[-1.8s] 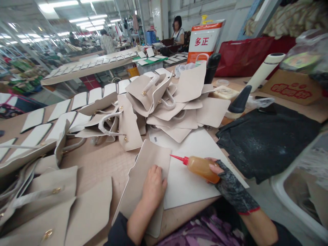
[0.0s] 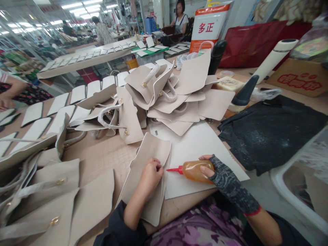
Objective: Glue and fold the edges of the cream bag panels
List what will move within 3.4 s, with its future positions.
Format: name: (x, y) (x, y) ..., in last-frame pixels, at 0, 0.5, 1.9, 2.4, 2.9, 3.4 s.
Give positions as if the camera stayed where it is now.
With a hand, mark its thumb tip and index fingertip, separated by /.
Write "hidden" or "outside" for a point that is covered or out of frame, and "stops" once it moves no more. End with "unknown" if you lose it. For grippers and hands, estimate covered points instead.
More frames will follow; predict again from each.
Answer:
amber glue bottle with red nozzle: (198, 171) (197, 176) (224, 152) (216, 138) (213, 149) (213, 149)
cream bag panel with handle: (145, 176) (145, 176) (146, 175) (148, 176) (150, 180) (161, 175)
left hand: (160, 169)/(163, 172) (160, 169)/(163, 172) (161, 172)/(166, 170) (164, 181)/(169, 166) (140, 170)/(140, 167) (146, 187)/(145, 169)
right hand: (203, 166)/(203, 160) (202, 170)/(202, 162) (233, 153)/(210, 149) (226, 144)/(214, 138) (219, 162)/(231, 152) (167, 165)/(168, 159)

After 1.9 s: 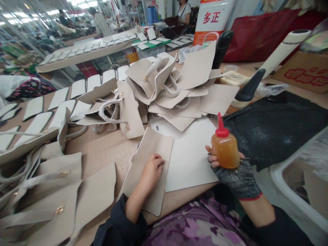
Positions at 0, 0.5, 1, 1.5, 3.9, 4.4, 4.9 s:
amber glue bottle with red nozzle: (224, 147) (218, 133) (214, 145) stops
cream bag panel with handle: (147, 169) (149, 170) (150, 173) (162, 169) (197, 78) stops
cream bag panel with handle: (94, 196) (94, 196) (94, 196) (94, 196) (74, 217) (122, 191) (142, 182)
left hand: (162, 166)/(167, 165) (164, 175)/(169, 160) (141, 164)/(141, 161) (147, 180)/(146, 163) (85, 224)/(94, 201) (102, 170)/(112, 157) (112, 198)/(122, 184)
right hand: (234, 148)/(211, 144) (228, 139)/(215, 133) (219, 157)/(232, 147) (168, 159)/(169, 153) unknown

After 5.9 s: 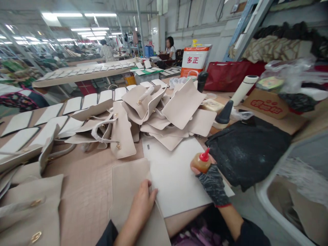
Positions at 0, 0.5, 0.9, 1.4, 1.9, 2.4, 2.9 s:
amber glue bottle with red nozzle: (201, 162) (189, 180) (183, 177) (171, 169) (169, 167) (169, 166) (174, 174)
cream bag panel with handle: (136, 202) (134, 210) (137, 214) stops
left hand: (153, 190)/(152, 185) (147, 189)/(147, 180) (145, 184)/(149, 179) (146, 184)/(150, 177) stops
right hand: (195, 168)/(206, 157) (197, 173)/(193, 166) (187, 171)/(187, 167) (174, 164)/(175, 159) (172, 162)/(172, 156) (173, 160)/(173, 155) (177, 168)/(176, 162)

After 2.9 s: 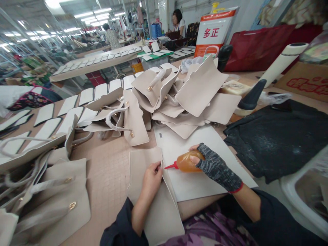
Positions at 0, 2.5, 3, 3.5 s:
amber glue bottle with red nozzle: (190, 162) (224, 149) (216, 153) (216, 153)
cream bag panel with handle: (154, 194) (152, 195) (155, 196) (149, 187)
left hand: (161, 168)/(163, 163) (168, 193)/(169, 171) (137, 178)/(131, 173) (129, 184)/(126, 175)
right hand: (192, 156)/(191, 150) (226, 154)/(216, 147) (216, 173)/(221, 168) (167, 181)/(168, 172)

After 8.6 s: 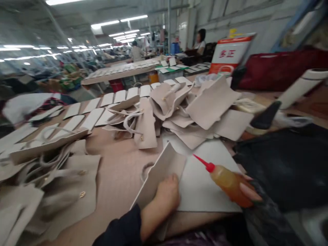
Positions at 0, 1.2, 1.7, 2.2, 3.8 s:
amber glue bottle with red nozzle: (229, 184) (216, 176) (216, 173) (215, 188) (245, 186)
left hand: (173, 191)/(175, 179) (177, 175)/(179, 173) (177, 175)/(178, 172) (177, 175)/(179, 172) (177, 179)/(181, 175)
right hand: (237, 180)/(236, 174) (221, 170)/(222, 167) (221, 171)/(223, 166) (220, 182)/(221, 179) (253, 189)/(233, 177)

